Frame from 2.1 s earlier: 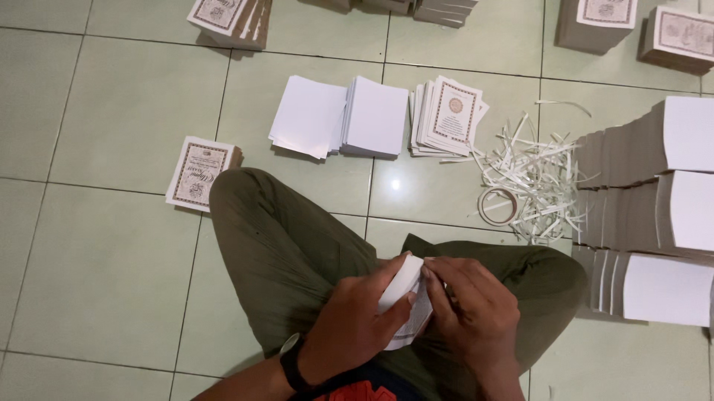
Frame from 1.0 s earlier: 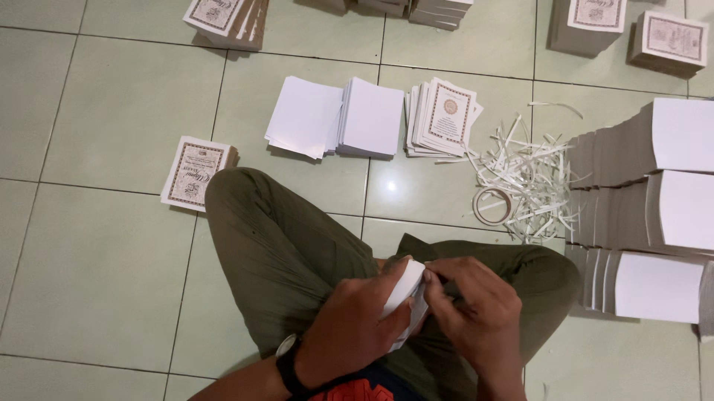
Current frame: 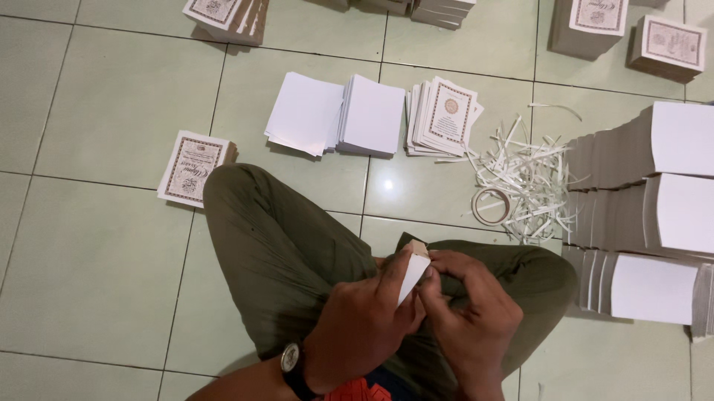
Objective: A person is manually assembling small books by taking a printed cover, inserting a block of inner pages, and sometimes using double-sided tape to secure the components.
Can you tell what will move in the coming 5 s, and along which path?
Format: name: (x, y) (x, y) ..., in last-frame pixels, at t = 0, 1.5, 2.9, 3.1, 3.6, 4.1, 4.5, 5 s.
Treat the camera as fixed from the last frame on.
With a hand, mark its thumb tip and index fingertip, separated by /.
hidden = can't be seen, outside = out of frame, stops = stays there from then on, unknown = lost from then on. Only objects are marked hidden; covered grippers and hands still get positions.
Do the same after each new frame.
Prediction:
book block with brown spine: (412, 281) (390, 199) stops
folded white sheet with gold ornament inside: (306, 111) (305, 107) (420, 249) (418, 266) (416, 251) (421, 279) (399, 276) (410, 279)
left hand: (423, 291)/(409, 243) (298, 158)/(308, 116) (392, 249)/(387, 227) (391, 243)/(383, 229) (365, 237)/(367, 226) (378, 319)/(394, 300) (374, 277)/(392, 237) (390, 273)/(404, 256)
right hand: (434, 266)/(434, 267) (555, 194)/(549, 204) (454, 239)/(433, 230) (447, 270)/(456, 236) (471, 273)/(491, 244) (479, 272)/(507, 244) (454, 289)/(467, 254) (473, 240)/(467, 212)

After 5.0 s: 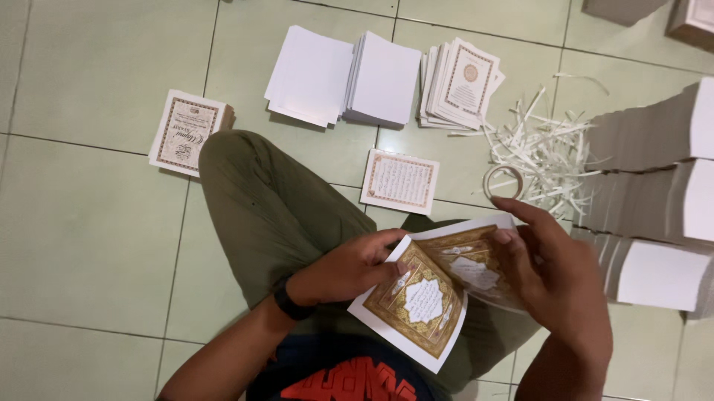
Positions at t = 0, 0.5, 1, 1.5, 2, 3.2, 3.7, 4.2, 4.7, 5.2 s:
folded white sheet with gold ornament inside: (444, 286) (437, 289) (412, 260) (417, 208) (417, 207) (416, 209) (415, 202) (408, 194) (408, 187) (408, 186)
left hand: (408, 266)/(421, 246) (406, 261)/(423, 240) (387, 231)/(398, 236) (391, 184)/(380, 187) (392, 189)/(384, 193) (390, 188)/(383, 193) (387, 179)/(380, 184) (377, 175)/(373, 176) (376, 173)/(373, 170) (374, 173)/(373, 169)
right hand: (502, 237)/(497, 206) (479, 246)/(473, 217) (417, 274)/(431, 242) (439, 196)/(448, 186) (438, 196)/(448, 185) (436, 195)/(449, 184) (446, 192)/(453, 181) (438, 189)/(449, 177) stops

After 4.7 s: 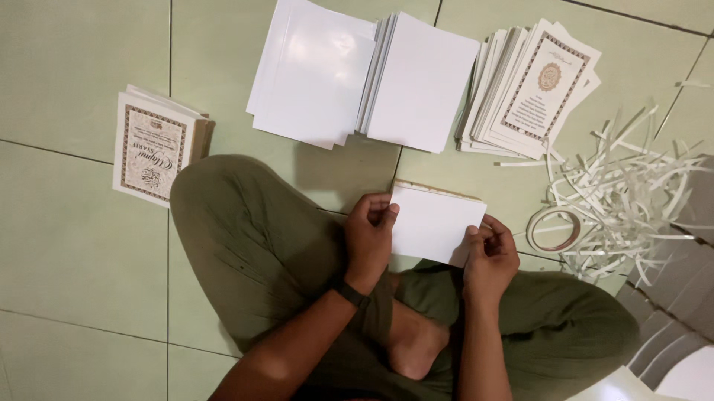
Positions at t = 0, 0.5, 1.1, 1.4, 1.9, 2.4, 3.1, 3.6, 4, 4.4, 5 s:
left hand: (394, 206)/(391, 198) (392, 203)/(391, 194) (391, 203)/(391, 192) (392, 203)/(390, 191) (393, 203)/(391, 191) (392, 203)/(390, 191) (393, 203)/(390, 189) (393, 201)/(390, 186) (395, 199)/(392, 185) (394, 194)/(394, 181) (399, 185)/(398, 179)

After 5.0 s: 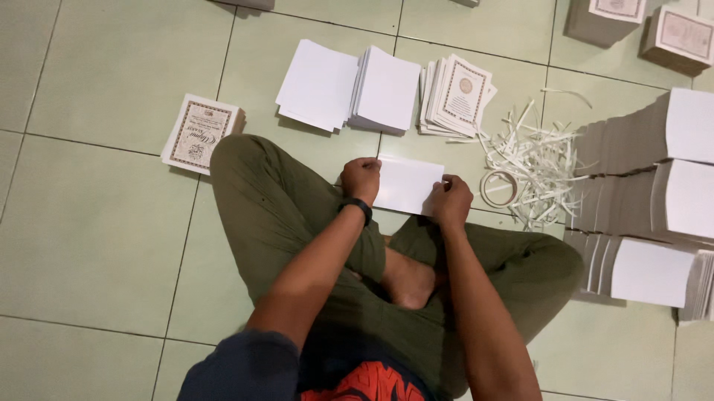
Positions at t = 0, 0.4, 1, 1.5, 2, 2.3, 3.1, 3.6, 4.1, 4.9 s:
book block with brown spine: hidden hidden hidden hidden hidden (404, 190) (424, 182) (424, 236) (415, 236) (422, 275)
folded white sheet with gold ornament inside: (406, 185) (397, 187) (402, 185) (409, 187) (407, 185) (405, 188) hidden hidden hidden (425, 256)
left hand: (378, 162)/(377, 161) (392, 155)/(378, 159) (391, 153)/(379, 158) (405, 151)/(372, 144) (386, 154)/(370, 154) (371, 160)/(356, 160) (404, 179)/(410, 166) (410, 225)/(419, 205) (399, 217)/(394, 205) (424, 286)/(430, 269)
right hand: (438, 184)/(445, 178) (406, 158)/(443, 168) (425, 162)/(441, 163) (411, 156)/(449, 160) (442, 163)/(445, 169) (443, 182)/(447, 176) (388, 211)/(395, 200) (458, 223)/(467, 204) (464, 235)/(460, 218) (437, 282)/(439, 265)

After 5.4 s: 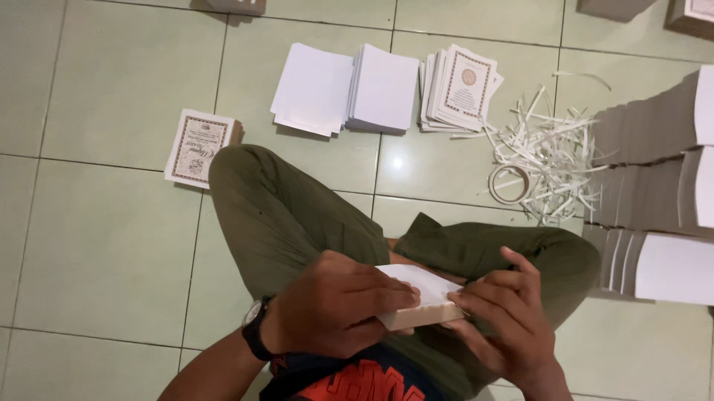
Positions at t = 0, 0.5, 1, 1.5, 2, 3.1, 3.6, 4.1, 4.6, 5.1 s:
book block with brown spine: (419, 300) (407, 300) (419, 296) (421, 290) (407, 288) (441, 268) (436, 276) (409, 185) stops
white tape backing strip: hidden hidden hidden hidden hidden hidden (462, 260) (588, 195) (587, 160) hidden
left hand: (395, 308)/(414, 302) (391, 307)/(413, 301) (408, 328)/(408, 297) (394, 299)/(394, 265) (409, 267)/(410, 255) (442, 286)/(434, 268) (431, 267)/(438, 246) (387, 161)/(391, 157) (380, 172)/(365, 159) (380, 168)/(370, 161)
right hand: (450, 321)/(454, 297) (421, 322)/(422, 304) (440, 317)/(454, 286) (463, 314)/(478, 293) (444, 268)/(441, 261) (455, 281)/(453, 271) (494, 252)/(490, 247) (605, 190)/(602, 192) (570, 170)/(579, 158) (448, 131)/(451, 100)

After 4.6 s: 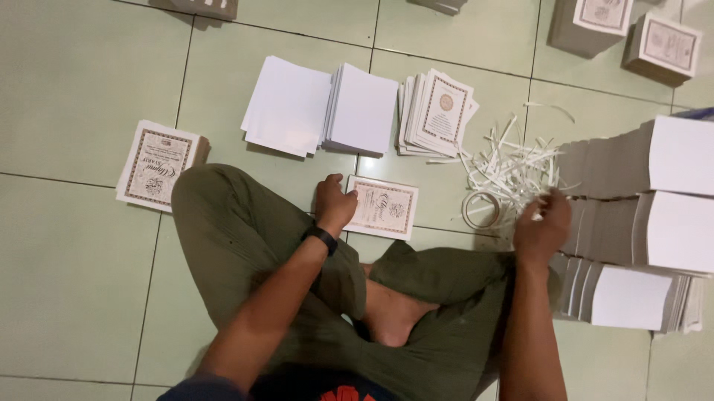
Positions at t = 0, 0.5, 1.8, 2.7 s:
folded printed sheet with round emblem: (443, 110) (430, 113) (423, 295) (388, 287)
left hand: (355, 192)/(340, 176) (356, 187)/(345, 179) (380, 256)/(385, 216) (366, 261)/(371, 248)
right hand: (538, 199)/(547, 189) (424, 151)/(428, 120) (455, 245)/(459, 242) (385, 308)/(393, 283)

